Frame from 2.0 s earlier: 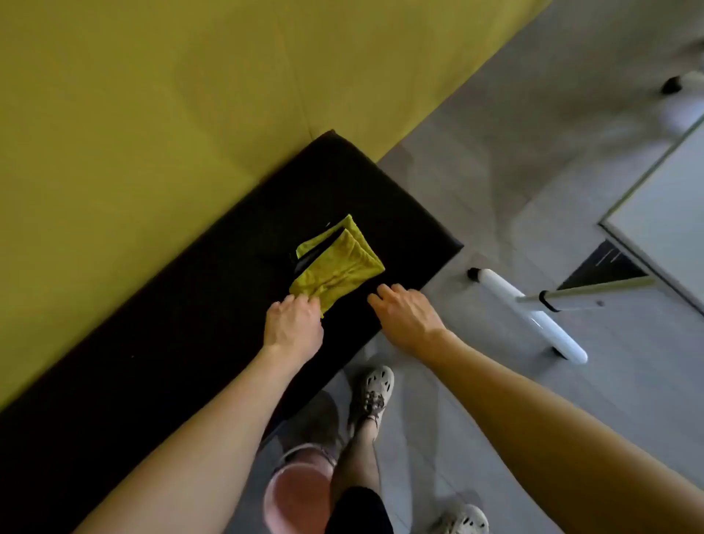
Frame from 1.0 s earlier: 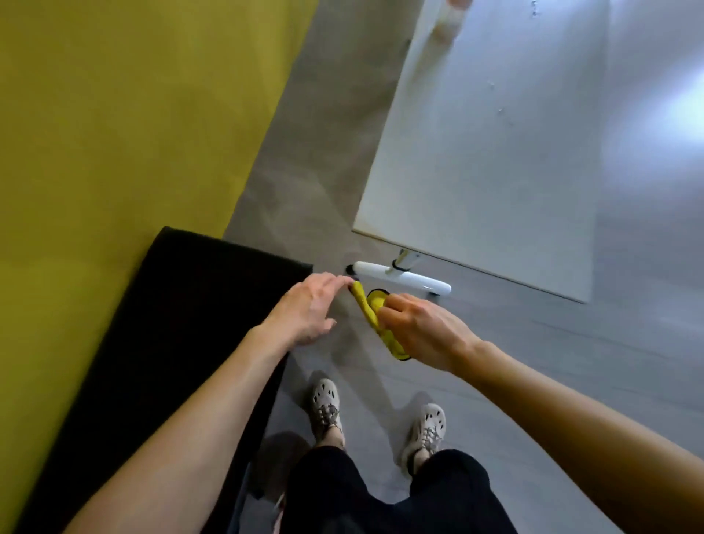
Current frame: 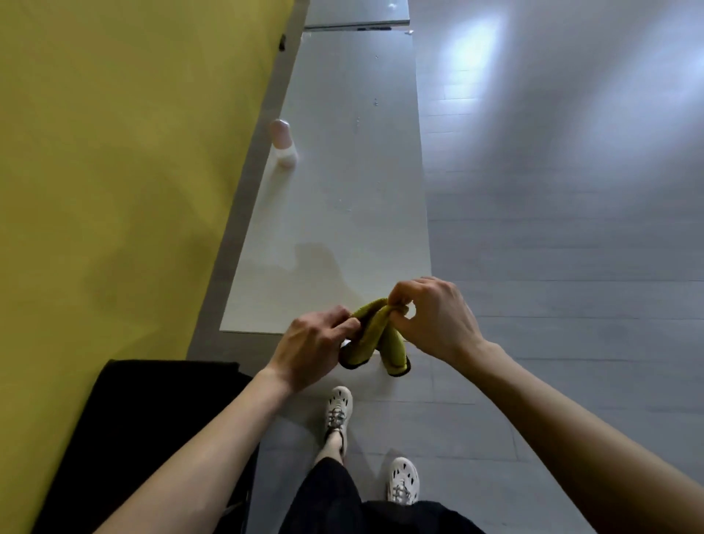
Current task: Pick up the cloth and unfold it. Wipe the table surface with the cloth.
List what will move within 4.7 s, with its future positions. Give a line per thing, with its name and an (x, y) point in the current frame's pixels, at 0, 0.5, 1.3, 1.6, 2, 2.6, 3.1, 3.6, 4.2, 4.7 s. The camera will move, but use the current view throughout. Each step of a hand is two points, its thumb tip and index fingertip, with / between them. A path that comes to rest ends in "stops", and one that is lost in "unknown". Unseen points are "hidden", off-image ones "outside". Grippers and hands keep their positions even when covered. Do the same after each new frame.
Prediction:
yellow cloth with black trim: (374, 336) (350, 248) (361, 279) (337, 284) (376, 252) (345, 271) (352, 272) (388, 260) (422, 283) (357, 316)
left hand: (343, 332)/(354, 327) (319, 232)/(328, 224) (291, 314)/(304, 253) (294, 313)/(304, 249) (293, 315)/(305, 249) (294, 314)/(305, 247) (292, 315)/(306, 250) (292, 314)/(318, 251) (296, 315)/(320, 251) (276, 318)/(308, 255)
right hand: (394, 307)/(391, 306) (391, 230)/(377, 216) (343, 282)/(355, 256) (308, 293)/(326, 262) (344, 260)/(369, 233) (315, 280)/(338, 250) (326, 280)/(337, 252) (362, 263)/(376, 238) (398, 287)/(412, 263) (326, 325)/(344, 294)

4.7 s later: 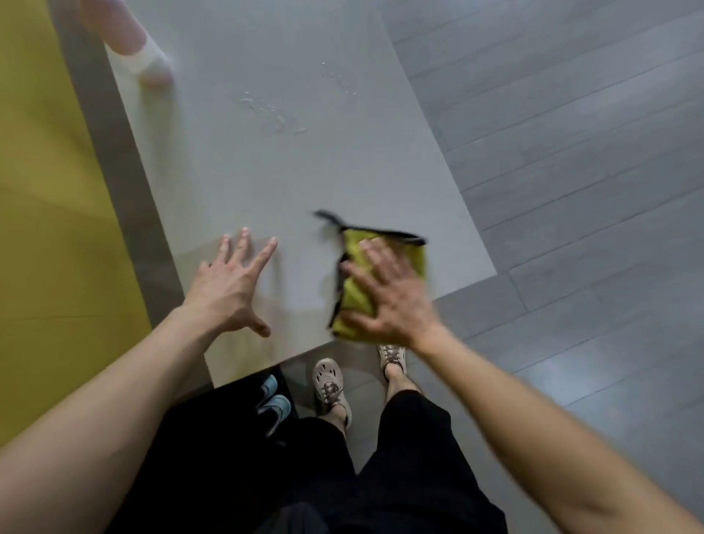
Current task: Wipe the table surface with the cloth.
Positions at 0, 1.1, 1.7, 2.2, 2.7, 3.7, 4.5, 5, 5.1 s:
yellow cloth with black trim: (380, 282) (303, 303) (275, 266) (234, 265) (212, 239) (363, 251) (373, 120) (360, 49) (346, 104)
left hand: (278, 335)/(275, 229) (243, 344)/(212, 247) (236, 358)/(202, 354) (232, 364)/(214, 371) (232, 381)/(210, 379) (224, 367)/(202, 353) (332, 232)/(249, 168) stops
right hand: (346, 311)/(348, 260) (288, 334)/(263, 295) (270, 295)/(225, 276) (223, 293)/(182, 278) (186, 260)/(158, 230) (342, 268)/(322, 229) (340, 136)/(339, 90) (327, 63)/(321, 24) (317, 132)/(303, 87)

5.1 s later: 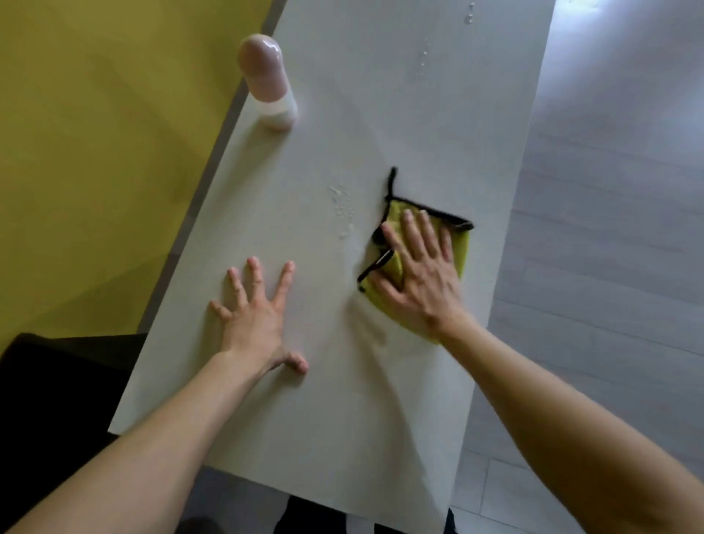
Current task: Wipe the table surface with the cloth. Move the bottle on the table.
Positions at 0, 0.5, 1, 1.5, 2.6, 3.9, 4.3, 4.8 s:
yellow cloth with black trim: (418, 264) (451, 236) (407, 184) (370, 210) (316, 290) (381, 180) (401, 166) (351, 227)
pink and white bottle: (268, 83) (268, 83) (268, 83) (268, 83) (268, 83) (268, 83) (259, 77) (168, 265)
left hand: (313, 366)/(288, 256) (313, 362)/(286, 254) (312, 360)/(261, 253) (310, 363)/(245, 250) (307, 361)/(190, 347) (286, 256)/(227, 239) (289, 81)/(218, 65) (201, 245)/(120, 263)
right hand: (372, 270)/(390, 220) (406, 233)/(429, 190) (373, 194)/(372, 150) (348, 234)/(323, 202) (304, 324)/(267, 303) (362, 205)/(336, 172) (377, 189)/(355, 155) (341, 265)/(304, 241)

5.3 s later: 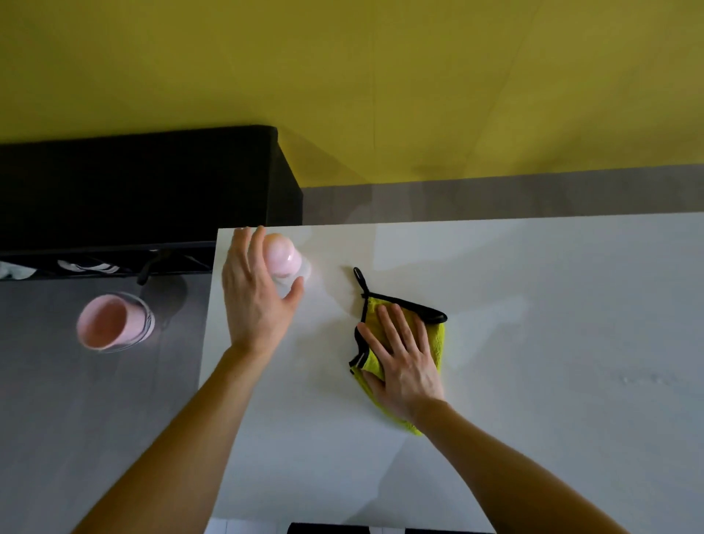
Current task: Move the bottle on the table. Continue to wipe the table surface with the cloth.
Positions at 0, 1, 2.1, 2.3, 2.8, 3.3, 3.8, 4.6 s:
yellow cloth with black trim: (399, 355) (526, 261) (506, 256) (519, 255) (551, 269) (569, 294) (556, 325) (424, 419)
left hand: (301, 275)/(258, 229) (374, 352)/(365, 258) (372, 352)/(366, 258) (371, 355)/(365, 260) (370, 352)/(364, 259) (366, 355)/(363, 295) (363, 453)/(364, 339) (361, 453)/(363, 340)
right hand: (362, 366)/(365, 323) (484, 257)/(509, 214) (471, 253)/(485, 218) (482, 250)/(509, 218) (512, 256)/(538, 228) (535, 279)/(552, 252) (523, 313)/(537, 283) (389, 438)/(394, 395)

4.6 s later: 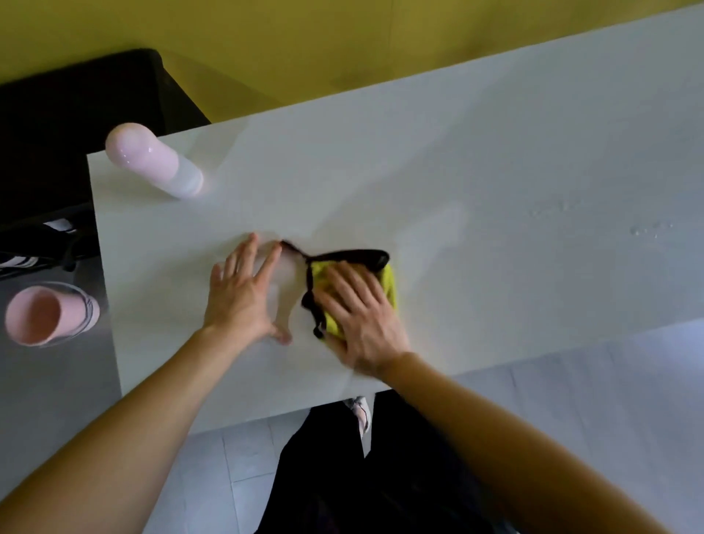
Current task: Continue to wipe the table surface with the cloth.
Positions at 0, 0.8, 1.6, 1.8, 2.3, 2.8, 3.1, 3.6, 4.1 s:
yellow cloth with black trim: (352, 299) (434, 282) (442, 308) (453, 306) (489, 254) (476, 222) (519, 130) (460, 109) (462, 118)
left hand: (297, 347)/(276, 238) (280, 384)/(278, 282) (316, 306)/(321, 271) (357, 270)/(364, 243) (413, 185)/(416, 161) (413, 143)/(418, 113) (408, 144)/(404, 107) stops
right hand: (320, 325)/(319, 284) (396, 285)/(403, 244) (396, 335)/(409, 287) (425, 345)/(415, 297) (468, 287)/(452, 246) (454, 251)/(440, 213) (472, 125)/(493, 84) (420, 126)/(422, 88) (427, 140)/(427, 100)

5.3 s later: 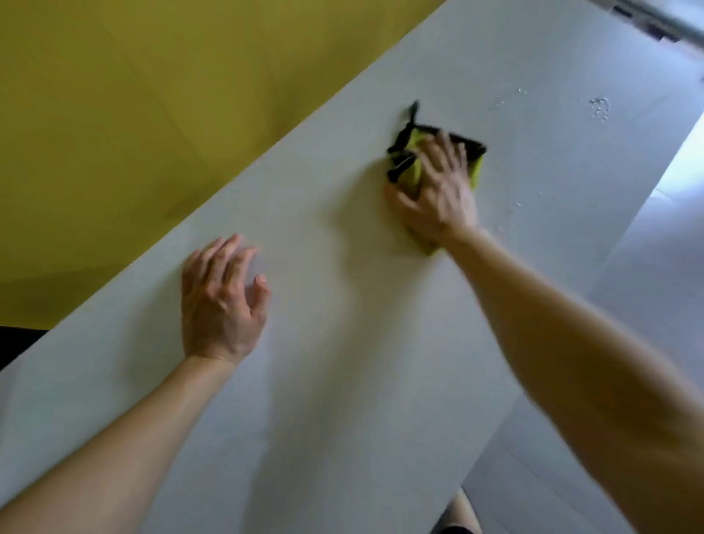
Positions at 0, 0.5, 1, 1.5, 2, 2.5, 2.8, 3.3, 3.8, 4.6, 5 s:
yellow cloth with black trim: (436, 182) (488, 197) (552, 225) (573, 242) (583, 209) (551, 225) (629, 177) (555, 109) (514, 62) (368, 187) (403, 80)
left hand: (255, 270)/(247, 246) (324, 286)/(310, 263) (401, 284)/(387, 254) (407, 285)/(393, 251) (404, 283)/(396, 251) (402, 286)/(394, 255) (408, 265)/(387, 244) (410, 173)/(388, 147) (407, 175)/(389, 148) (351, 214)/(314, 199) (346, 217)/(315, 199)
right hand: (382, 189)/(406, 154) (443, 201)/(465, 163) (502, 225)/(524, 190) (525, 249)/(546, 208) (537, 220)/(559, 178) (510, 244)/(519, 192) (593, 174)/(610, 143) (527, 106)/(534, 79) (482, 54)/(491, 36) (382, 220)/(344, 204) (374, 88)/(370, 65)

